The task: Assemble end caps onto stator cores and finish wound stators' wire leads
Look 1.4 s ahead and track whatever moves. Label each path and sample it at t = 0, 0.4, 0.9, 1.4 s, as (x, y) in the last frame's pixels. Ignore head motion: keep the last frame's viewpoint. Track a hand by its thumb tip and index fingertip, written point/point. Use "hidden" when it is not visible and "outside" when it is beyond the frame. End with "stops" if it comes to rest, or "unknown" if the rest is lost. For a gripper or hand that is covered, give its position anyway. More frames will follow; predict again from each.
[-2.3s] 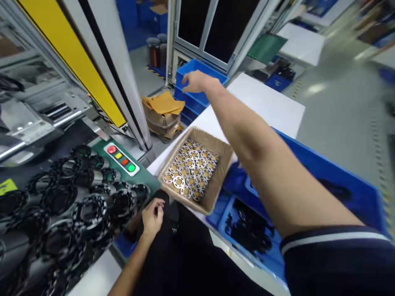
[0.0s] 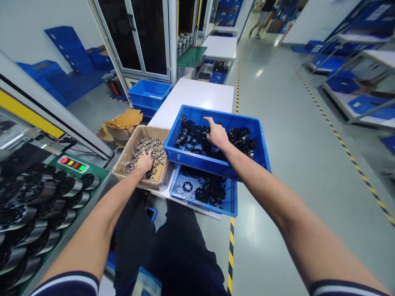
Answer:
pair of silver stator cores: hidden (134, 168) (99, 248) (81, 268)
black plastic end caps: hidden (205, 133) (118, 231) (89, 255)
left hand: (157, 154)/(152, 151) (131, 150)/(141, 154) (80, 237)/(114, 226) (65, 268)/(94, 245)
right hand: (200, 131)/(204, 124) (197, 130)/(201, 125) (121, 239)/(121, 214) (97, 265)/(80, 249)

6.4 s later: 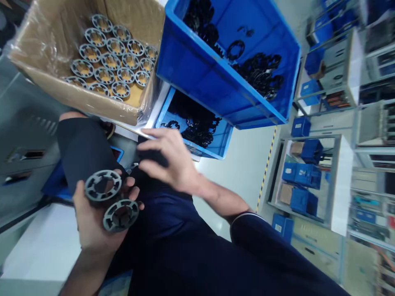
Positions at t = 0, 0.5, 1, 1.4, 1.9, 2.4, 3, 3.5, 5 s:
pair of silver stator cores: hidden hidden (129, 189) (93, 190) (25, 230) (41, 218) (54, 208) outside hidden
black plastic end caps: hidden hidden (196, 127) (125, 197) (80, 236) (67, 256) (104, 207) (80, 218) (46, 251)
right hand: (136, 165)/(134, 146) (185, 141)/(184, 136) (193, 130)/(195, 124) (118, 206)/(111, 167) (79, 234)/outside (52, 264)/outside (77, 199)/(45, 188) (95, 234)/(39, 223) (61, 265)/(15, 244)

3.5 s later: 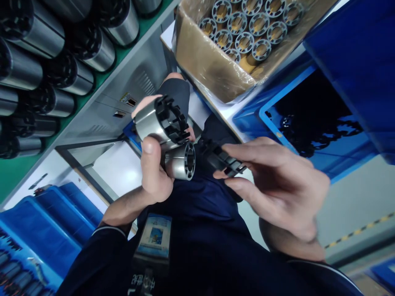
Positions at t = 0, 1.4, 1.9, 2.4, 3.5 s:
pair of silver stator cores: (165, 136) hidden hidden outside hidden
black plastic end caps: (222, 160) (182, 170) hidden hidden hidden
small wire cutters: (28, 269) (28, 269) (28, 269) hidden (42, 271)
right hand: (209, 179)/(215, 145) (175, 185)/(182, 152) unknown

